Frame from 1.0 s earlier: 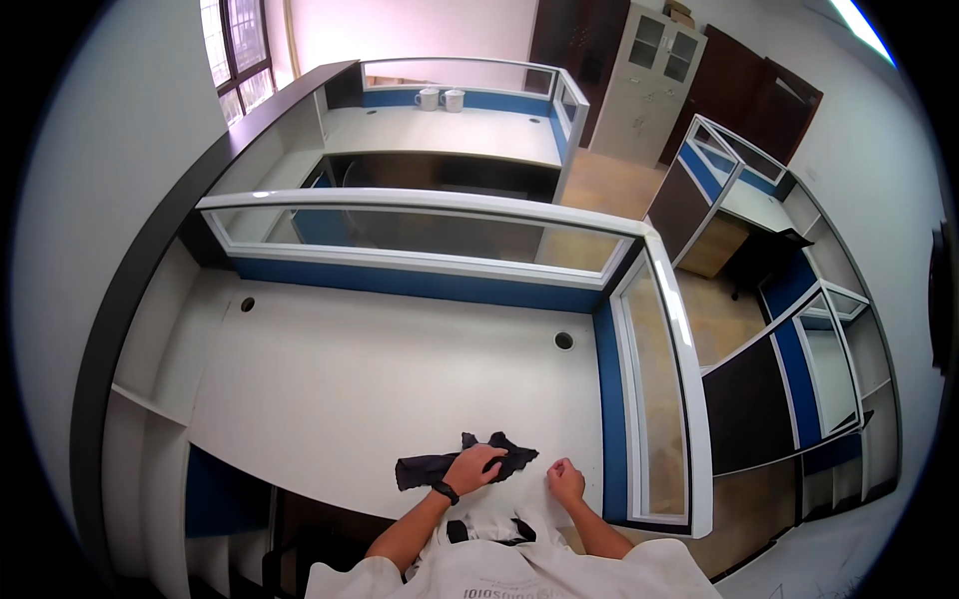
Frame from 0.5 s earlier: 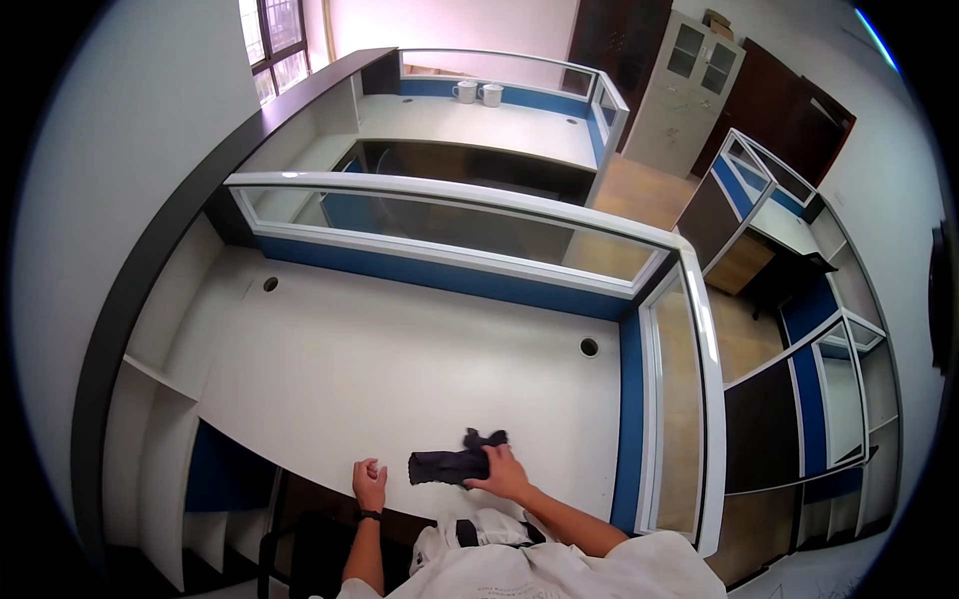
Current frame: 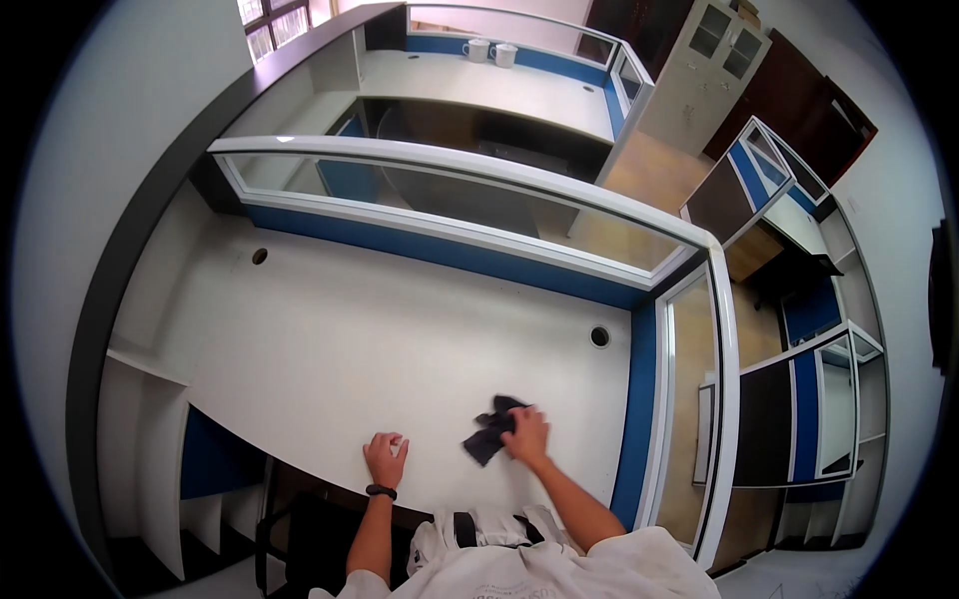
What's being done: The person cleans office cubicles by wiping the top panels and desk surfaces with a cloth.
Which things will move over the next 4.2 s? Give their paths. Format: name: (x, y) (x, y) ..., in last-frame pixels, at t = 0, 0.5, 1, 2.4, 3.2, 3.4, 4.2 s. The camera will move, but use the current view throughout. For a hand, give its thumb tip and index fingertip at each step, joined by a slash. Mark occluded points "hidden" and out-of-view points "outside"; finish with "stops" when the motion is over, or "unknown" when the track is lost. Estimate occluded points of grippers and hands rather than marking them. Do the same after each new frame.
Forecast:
dark gray cleaning cloth: (496, 428) (576, 366) (428, 353) (551, 476) (281, 424) (224, 396) (450, 421)
left hand: (407, 443)/(399, 440) (417, 430)/(409, 428) (414, 428)/(406, 424) (401, 557)/(384, 553) (324, 534)/(313, 530) (318, 544)/(310, 540) (358, 547)/(347, 542)
right hand: (507, 436)/(512, 414) (561, 370)/(575, 347) (427, 378)/(415, 349) (536, 500)/(542, 468) (281, 457)/(267, 430) (225, 427)/(213, 403) (451, 440)/(449, 414)

